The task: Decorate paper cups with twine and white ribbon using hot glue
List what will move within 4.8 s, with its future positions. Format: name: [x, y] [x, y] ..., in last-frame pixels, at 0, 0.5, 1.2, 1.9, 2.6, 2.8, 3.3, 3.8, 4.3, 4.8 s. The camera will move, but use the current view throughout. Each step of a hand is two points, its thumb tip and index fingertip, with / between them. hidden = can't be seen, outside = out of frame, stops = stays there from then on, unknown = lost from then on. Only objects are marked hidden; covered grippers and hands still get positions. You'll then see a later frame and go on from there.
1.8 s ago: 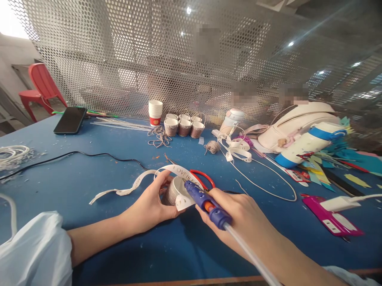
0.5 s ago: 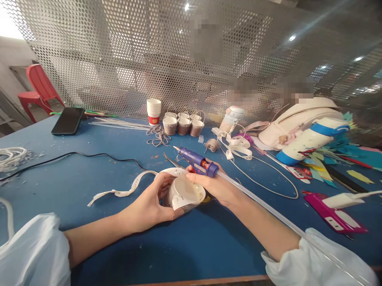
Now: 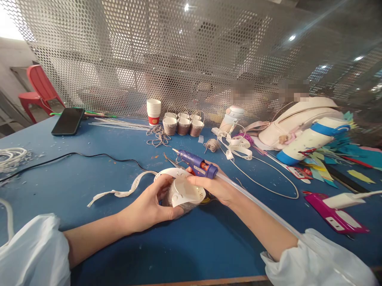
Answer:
twine-wrapped paper cup: [186, 195] [186, 195] [184, 195] [182, 196] [177, 183] [171, 178] [173, 182] [170, 187] stops
white printed ribbon: [159, 174] [158, 174] [159, 173] [160, 174] [155, 167] [154, 161] [159, 160] [153, 164] stops
blue hot glue gun: [196, 164] [192, 164] [195, 165] [194, 168] [212, 172] [205, 182] [198, 194] [196, 197] stops
left hand: [185, 209]/[183, 182] [185, 210]/[182, 183] [183, 204]/[182, 181] [184, 219]/[183, 179] [175, 196]/[174, 168] [172, 189]/[171, 164] [177, 195]/[177, 169] [171, 199]/[176, 163] [173, 200]/[176, 163] [173, 201]/[177, 172]
right hand: [186, 179]/[187, 171] [183, 179]/[186, 173] [184, 176]/[188, 173] [185, 180]/[193, 176] [200, 177]/[203, 182] [198, 184]/[200, 188] [197, 193]/[200, 195] [198, 196]/[198, 198] [199, 194]/[199, 198] [197, 196]/[199, 201]

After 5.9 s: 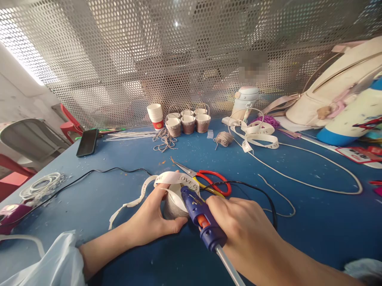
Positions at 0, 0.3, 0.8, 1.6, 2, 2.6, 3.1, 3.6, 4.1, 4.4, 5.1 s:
twine-wrapped paper cup: [175, 203] [177, 200] [177, 199] [177, 199] [177, 197] [187, 201] [191, 210] [191, 211] [191, 213] stops
white printed ribbon: [158, 178] [158, 177] [157, 178] [159, 180] [159, 178] [163, 180] [169, 184] stops
blue hot glue gun: [201, 216] [202, 210] [201, 202] [198, 214] [201, 213] [214, 164] [204, 172] [204, 173] [204, 177] [201, 179] [197, 184]
left hand: [184, 215]/[179, 173] [182, 213]/[181, 182] [183, 214]/[181, 178] [186, 213]/[184, 181] [186, 213]/[182, 180] [187, 221]/[184, 187] [187, 234]/[190, 189] [186, 234]/[191, 187] [186, 234]/[192, 189] [187, 236]/[191, 197] [187, 236]/[188, 199]
right hand: [213, 212]/[214, 223] [206, 209]/[213, 219] [193, 205]/[202, 217] [203, 212]/[208, 225] [207, 210]/[211, 220] [198, 176]/[202, 175] [192, 188]/[196, 184] [192, 190]/[197, 185] [195, 192]/[196, 187] [197, 193]/[198, 190] [197, 196]/[198, 192]

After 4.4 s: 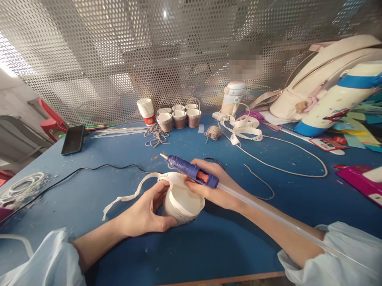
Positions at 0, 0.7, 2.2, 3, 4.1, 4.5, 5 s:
twine-wrapped paper cup: [183, 203] [183, 204] [182, 201] [175, 197] [173, 200] [170, 203] [171, 209]
white printed ribbon: [162, 176] [162, 178] [169, 172] [170, 170] [167, 171] [162, 175] [160, 177]
blue hot glue gun: [191, 170] [187, 175] [193, 169] [196, 167] [194, 171] [224, 180] [202, 213]
left hand: [179, 222]/[182, 187] [178, 222]/[180, 189] [170, 197]/[177, 182] [165, 186]/[173, 175] [159, 191]/[170, 194] [166, 222]/[169, 194] [168, 234]/[171, 194]
right hand: [188, 183]/[189, 180] [188, 186]/[188, 182] [183, 182]/[190, 180] [184, 177]/[188, 175] [181, 182]/[186, 180] [196, 190]/[197, 186] [201, 216]/[200, 217]

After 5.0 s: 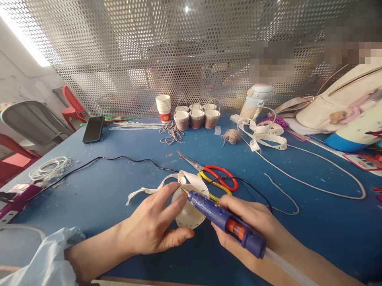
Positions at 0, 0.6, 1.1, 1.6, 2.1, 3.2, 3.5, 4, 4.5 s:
twine-wrapped paper cup: [190, 211] [186, 210] [186, 206] [186, 204] [185, 202] [192, 201] [192, 201] [192, 201] [194, 203]
white printed ribbon: [180, 176] [180, 177] [179, 176] [178, 175] [179, 176] [180, 177] [184, 175] [190, 176] [194, 177]
blue hot glue gun: [224, 220] [212, 231] [213, 224] [211, 221] [208, 226] [237, 184] [220, 167] [216, 169] [217, 172]
left hand: [188, 237]/[190, 195] [187, 232]/[190, 199] [187, 222]/[187, 203] [183, 213]/[185, 202] [182, 209]/[183, 203] [184, 207]/[186, 202] [182, 203]/[186, 200] [187, 183]/[186, 186] [190, 184]/[185, 186]
right hand: [222, 223]/[222, 224] [216, 225]/[217, 233] [217, 222]/[216, 226] [215, 221]/[215, 223] [221, 218]/[217, 232] [216, 187]/[218, 186] [203, 173]/[202, 172] [203, 180]/[204, 175] [207, 182]/[208, 179]

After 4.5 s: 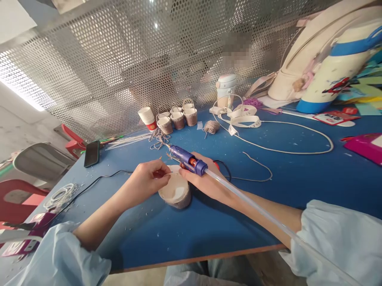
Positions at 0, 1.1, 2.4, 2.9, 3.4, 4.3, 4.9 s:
blue hot glue gun: [187, 160] [185, 162] [201, 142] [211, 138] [208, 143] stops
red and yellow scissors: [215, 166] [215, 166] [215, 166] [215, 166] [215, 166] [191, 176] [243, 187]
left hand: [170, 176]/[168, 179] [173, 177]/[171, 179] [168, 180]/[171, 182] [167, 183]/[174, 179] [159, 180]/[168, 180] [160, 169]/[165, 169] [157, 169]/[159, 166]
right hand: [181, 170]/[184, 168] [181, 172]/[186, 172] [188, 152]/[194, 153] [202, 141]/[208, 146] [221, 150]/[228, 147] [213, 177]/[209, 171] [252, 197]/[244, 176]

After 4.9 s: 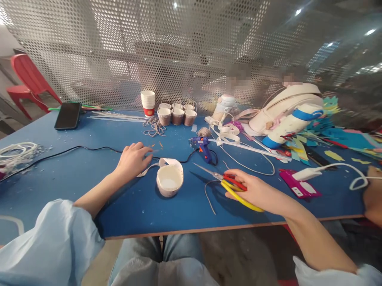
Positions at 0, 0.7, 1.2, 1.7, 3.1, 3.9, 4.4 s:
white printed ribbon: [162, 162] [163, 162] [164, 154] [168, 161] [170, 167] [159, 170] [161, 169]
red and yellow scissors: [229, 184] [249, 192] [266, 199] [235, 187] [221, 191] [225, 170] [208, 154]
left hand: [151, 154]/[152, 152] [162, 168]/[169, 159] [165, 158]/[169, 150] [167, 160]/[165, 165] [169, 174]/[170, 179] [162, 168]/[167, 169] [163, 167]/[167, 169]

